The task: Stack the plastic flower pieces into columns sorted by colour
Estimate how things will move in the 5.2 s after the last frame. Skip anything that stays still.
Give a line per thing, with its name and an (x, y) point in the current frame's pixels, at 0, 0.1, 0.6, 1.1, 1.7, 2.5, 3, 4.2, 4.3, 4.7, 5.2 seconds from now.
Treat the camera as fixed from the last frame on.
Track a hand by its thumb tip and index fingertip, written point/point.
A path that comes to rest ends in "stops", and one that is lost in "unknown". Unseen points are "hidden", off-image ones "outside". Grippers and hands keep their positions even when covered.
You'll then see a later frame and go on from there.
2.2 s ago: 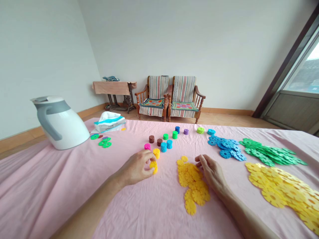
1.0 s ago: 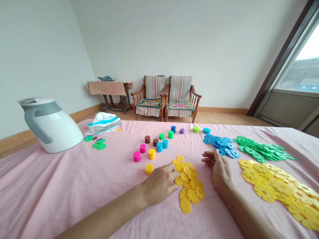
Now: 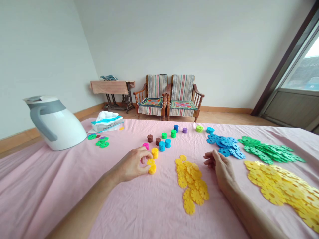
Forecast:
small yellow flower piece: hidden hidden hidden (183, 183) (185, 184) (152, 164) stops
left hand: (148, 165)/(153, 161) (148, 167)/(153, 162) (149, 170)/(155, 166) (177, 186)/(181, 179) (183, 189)/(184, 185) (149, 169)/(154, 163) (149, 169)/(154, 167) (181, 174)/(181, 174) (181, 174)/(183, 173) (182, 178)/(183, 171) (179, 181)/(186, 175)
right hand: (214, 149)/(207, 155) (213, 149)/(207, 156) (211, 150)/(206, 156) (210, 150)/(206, 157) (208, 150)/(205, 158) (207, 152)/(204, 159) stops

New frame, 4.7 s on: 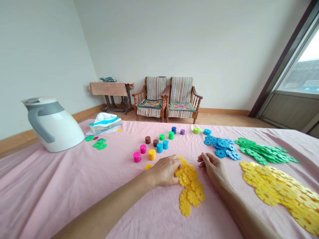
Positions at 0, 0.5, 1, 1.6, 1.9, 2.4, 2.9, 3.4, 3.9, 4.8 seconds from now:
small yellow flower piece: (178, 173) (178, 173) (171, 165) (149, 165) (149, 167) (149, 167) (149, 167) hidden hidden hidden
small yellow flower piece: hidden hidden hidden (177, 177) (177, 177) (177, 177) (178, 175) (152, 161) (149, 166) (149, 166)
left hand: (179, 179)/(180, 172) (175, 182)/(182, 176) (166, 171)/(173, 165) (148, 171)/(150, 165) (147, 172)/(150, 167) (164, 171)/(167, 170) (179, 181)/(178, 178) (150, 166)/(156, 162) (147, 170)/(153, 167) (172, 166)/(177, 167)

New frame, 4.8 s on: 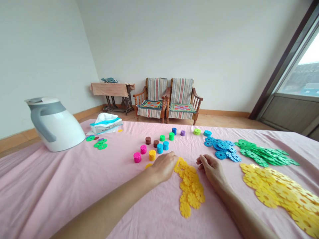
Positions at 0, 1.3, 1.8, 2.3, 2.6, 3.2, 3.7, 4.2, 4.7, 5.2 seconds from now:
small yellow flower piece: (177, 169) (154, 158) (149, 166) (149, 167) (149, 167) hidden hidden hidden hidden hidden
small yellow flower piece: hidden (180, 173) (180, 173) (180, 173) (180, 173) (174, 168) (150, 164) (150, 166) stops
left hand: (172, 166)/(177, 167) (153, 162)/(158, 158) (146, 169)/(155, 163) (154, 168)/(159, 161) (176, 177)/(183, 172) (172, 172)/(175, 168) (146, 168)/(151, 163) (147, 170)/(151, 166) (180, 194)/(186, 187) (186, 193)/(189, 187)

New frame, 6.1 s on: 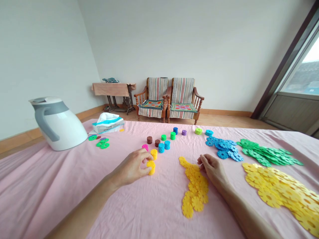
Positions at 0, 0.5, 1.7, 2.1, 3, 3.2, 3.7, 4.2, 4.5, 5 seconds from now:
left hand: (150, 168)/(154, 162) (149, 171)/(157, 162) (150, 173)/(153, 174) (151, 174)/(152, 173) (149, 172)/(154, 168) (147, 166)/(152, 157) (140, 177)/(142, 160) (138, 181)/(140, 158) (138, 182)/(142, 159) (139, 183)/(146, 165)
right hand: (200, 156)/(199, 164) (200, 156)/(199, 164) (200, 156)/(198, 164) (199, 156)/(199, 164) (199, 156)/(198, 164) (200, 157)/(199, 164) (166, 167)/(162, 161) (158, 182)/(152, 166) (156, 184)/(150, 167) (157, 180)/(150, 163)

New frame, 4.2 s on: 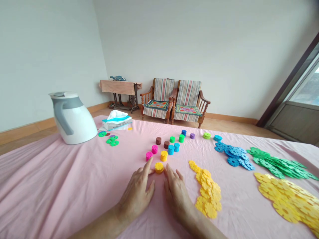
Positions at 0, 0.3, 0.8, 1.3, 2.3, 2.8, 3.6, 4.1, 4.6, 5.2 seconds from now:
left hand: (151, 180)/(153, 158) (150, 181)/(155, 159) (151, 182)/(158, 165) (150, 182)/(157, 181) (151, 177)/(160, 178) (150, 177)/(158, 179) (149, 175)/(157, 175) (147, 181)/(152, 187) (149, 190)/(155, 197) (156, 194)/(160, 205)
right hand: (170, 184)/(163, 167) (168, 186)/(161, 167) (168, 181)/(161, 163) (171, 181)/(162, 168) (172, 180)/(164, 176) (172, 181)/(164, 177) (172, 181)/(163, 179) (177, 175)/(170, 168) (212, 175)/(208, 168) (205, 170)/(203, 174)

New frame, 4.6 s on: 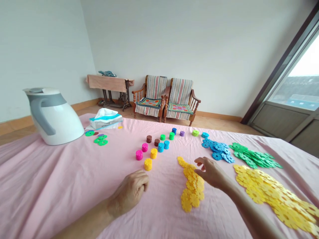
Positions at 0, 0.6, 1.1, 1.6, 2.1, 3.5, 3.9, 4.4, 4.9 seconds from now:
small yellow flower piece: hidden (190, 165) (163, 163) (163, 164) (163, 164) (163, 164) (163, 164) hidden hidden
small yellow flower piece: hidden hidden hidden (179, 159) (177, 160) (171, 157) (170, 157) (163, 162) (162, 162)
left hand: (138, 188)/(143, 193) (144, 191)/(147, 200) (162, 198)/(161, 206) stops
right hand: (198, 169)/(194, 164) (192, 166)/(189, 169) (166, 160)/(163, 162) (184, 165)/(184, 161) (181, 163)/(182, 162) (172, 158)/(171, 157) (170, 159)/(170, 157) (164, 163)/(164, 163) (182, 159)/(180, 155)

